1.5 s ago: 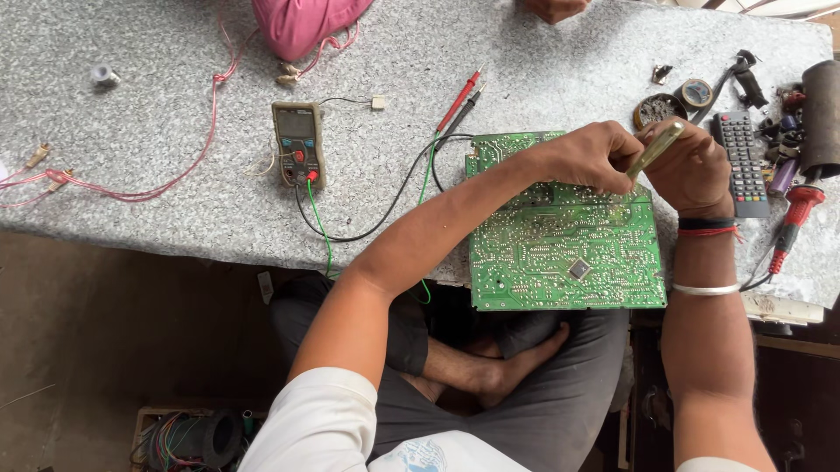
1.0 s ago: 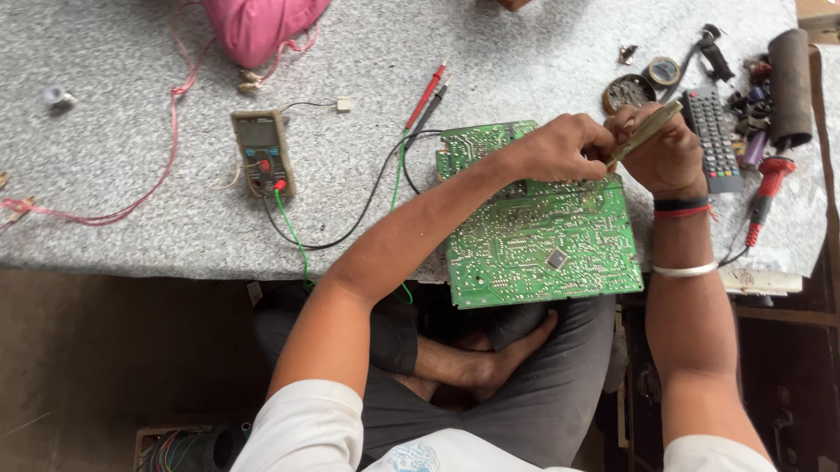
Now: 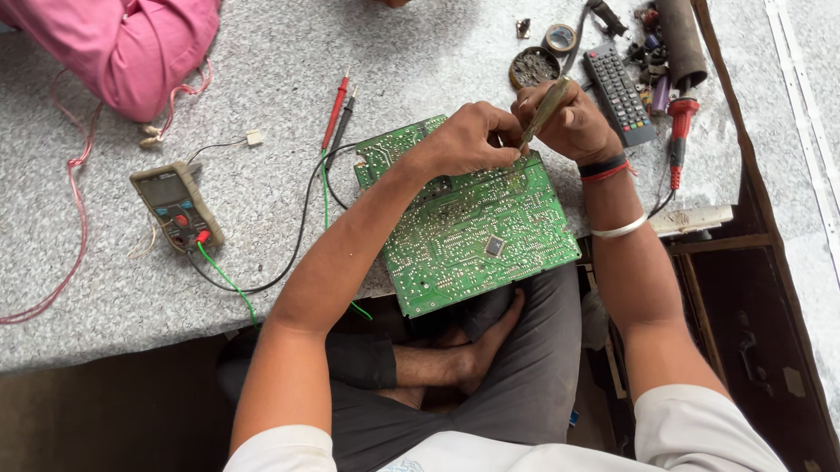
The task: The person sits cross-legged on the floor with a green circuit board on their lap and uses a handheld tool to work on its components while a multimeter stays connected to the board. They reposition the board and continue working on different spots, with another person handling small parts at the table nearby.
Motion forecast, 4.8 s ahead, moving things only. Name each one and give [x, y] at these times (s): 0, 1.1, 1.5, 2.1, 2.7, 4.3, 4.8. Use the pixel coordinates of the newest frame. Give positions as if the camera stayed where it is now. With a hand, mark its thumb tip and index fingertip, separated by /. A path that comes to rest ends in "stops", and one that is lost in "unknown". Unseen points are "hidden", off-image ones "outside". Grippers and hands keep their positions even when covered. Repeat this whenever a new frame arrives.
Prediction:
translucent yellowish tester screwdriver: [541, 117] [530, 98] [519, 98] [529, 104] [509, 100] [513, 144] [518, 140]
left hand: [511, 157]/[520, 151] [539, 133]/[543, 125] [528, 138]/[529, 133] [518, 144]/[519, 141] [512, 145]/[516, 133] [520, 153]/[520, 150] [522, 153]/[526, 150]
right hand: [567, 118]/[528, 110] [617, 42]/[520, 49] [604, 50]/[511, 54] [563, 79]/[485, 92] [464, 104]/[470, 111] unknown

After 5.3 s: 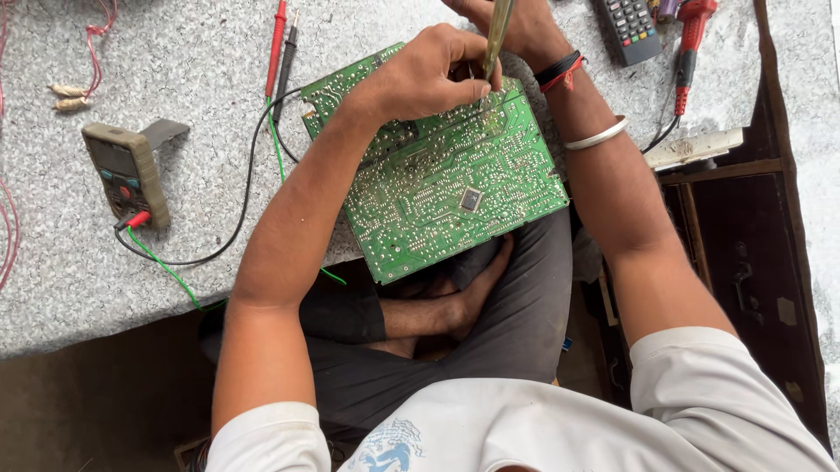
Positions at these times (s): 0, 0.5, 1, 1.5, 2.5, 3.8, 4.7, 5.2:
translucent yellowish tester screwdriver: [495, 42] [492, 46] [475, 51] [473, 35] [474, 36] [430, 59] [352, 36] [369, 37]
left hand: [484, 90]/[493, 84] [483, 98]/[489, 92] [510, 70]/[483, 93] [489, 50]/[477, 9] [507, 72]/[461, 56] [451, 84]/[444, 88] [394, 58]/[384, 76] [415, 56]/[398, 71]
right hand: [445, 1]/[453, 2] outside/[465, 9] outside/[464, 14] outside/[470, 5] outside/[480, 13] [427, 2]/[452, 12] outside outside

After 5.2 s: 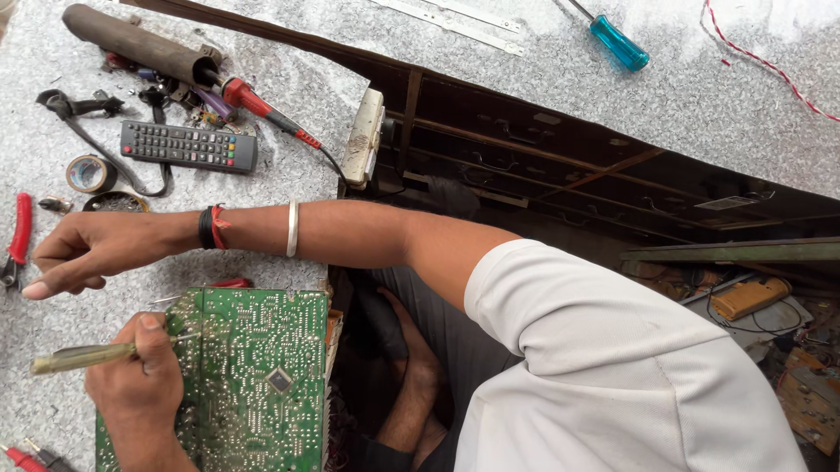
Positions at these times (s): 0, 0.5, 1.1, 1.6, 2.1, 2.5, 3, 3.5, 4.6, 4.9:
translucent yellowish tester screwdriver: [105, 354] [101, 351] [127, 321] [148, 280] [154, 277] [148, 274] [146, 295] [138, 291] [132, 316] [135, 313]
green circuit board: [217, 387] [217, 387] [217, 387] [217, 387] [217, 387] [227, 385] [225, 385] [230, 378] [239, 389] [233, 392]
left hand: [149, 317]/[163, 328] [144, 317]/[167, 324] [165, 308]/[163, 313] [183, 269]/[197, 310] [206, 277]/[198, 294] [228, 270]/[198, 293] [240, 280]/[203, 301] [239, 281]/[193, 284] [225, 312]/[186, 309] [224, 308]/[195, 316]
right hand: outside/[73, 287] [13, 310]/[73, 315] [97, 337]/[115, 324] [92, 144]/[61, 139] [77, 196]/[51, 186] [135, 287]/[146, 283] [155, 301]/[155, 297] [146, 297]/[145, 298] [147, 327]/[150, 327] [153, 321]/[151, 320]

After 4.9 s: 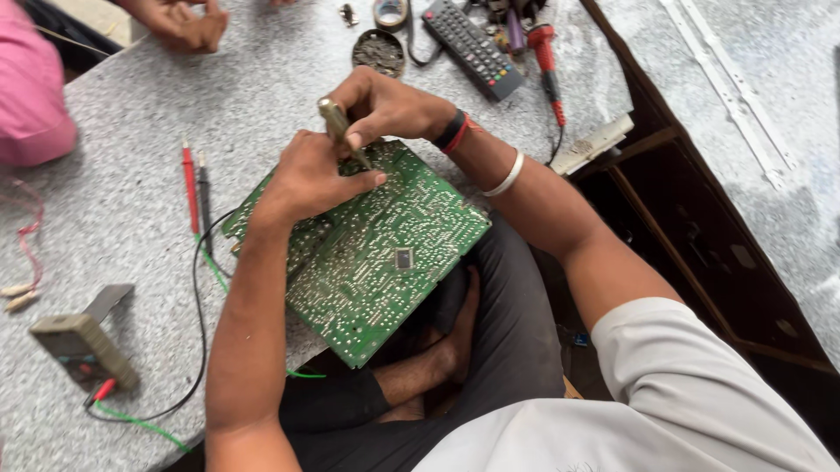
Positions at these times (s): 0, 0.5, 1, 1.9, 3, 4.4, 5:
translucent yellowish tester screwdriver: [344, 134] [351, 126] [348, 115] [345, 116] [405, 110] [403, 102] [397, 105]
left hand: [379, 182]/[351, 170] [384, 176]/[354, 169] [386, 170]/[364, 155] [390, 168]/[371, 152] [408, 166]/[384, 133] [402, 165]/[376, 135] [398, 163]/[374, 132]
right hand: [354, 150]/[341, 147] [362, 140]/[359, 140] [342, 125]/[355, 123] [356, 95]/[311, 75] [420, 74]/[416, 87] [412, 77]/[411, 88] [418, 69]/[386, 83]

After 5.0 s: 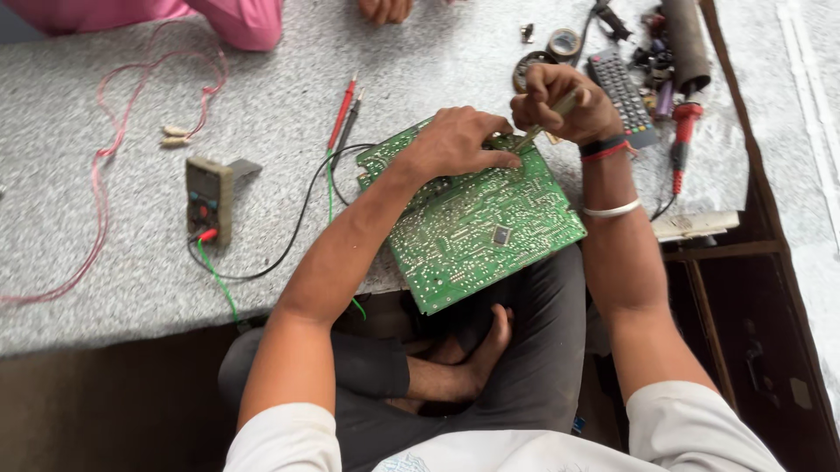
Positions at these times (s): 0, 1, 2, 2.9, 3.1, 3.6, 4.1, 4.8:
translucent yellowish tester screwdriver: [549, 119] [552, 123] [511, 106] [519, 108] [525, 112] [526, 117] [527, 117] [517, 96]
left hand: [519, 170]/[503, 139] [515, 175]/[494, 151] [506, 169]/[484, 150] [508, 176]/[487, 154] [510, 178]/[486, 153] [510, 181]/[488, 151] [510, 181]/[489, 153] [508, 180]/[497, 145]
right hand: [587, 96]/[546, 99] [566, 129]/[504, 128] [504, 133]/[499, 118] [517, 132]/[504, 121] [524, 135]/[503, 120] [523, 147]/[513, 135] [526, 146]/[507, 133] [514, 118]/[501, 103]

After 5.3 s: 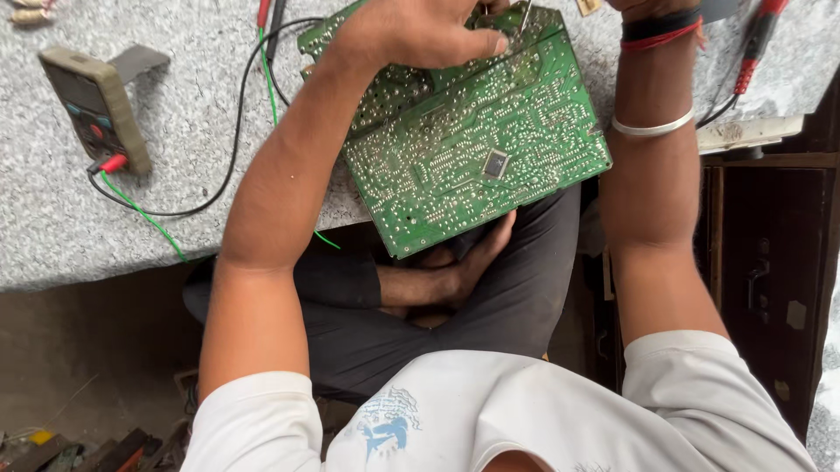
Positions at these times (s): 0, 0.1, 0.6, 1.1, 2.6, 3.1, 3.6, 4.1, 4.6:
translucent yellowish tester screwdriver: [526, 13] [524, 15] outside outside outside outside outside stops
left hand: [502, 48]/[491, 16] [498, 48]/[488, 19] [504, 48]/[489, 9] [502, 52]/[485, 16] [512, 62]/[499, 8] [508, 55]/[502, 4] [507, 55]/[480, 23] [510, 52]/[478, 29] [510, 49]/[489, 19]
right hand: [517, 15]/[510, 13] [519, 19]/[513, 19] outside outside outside outside outside outside outside

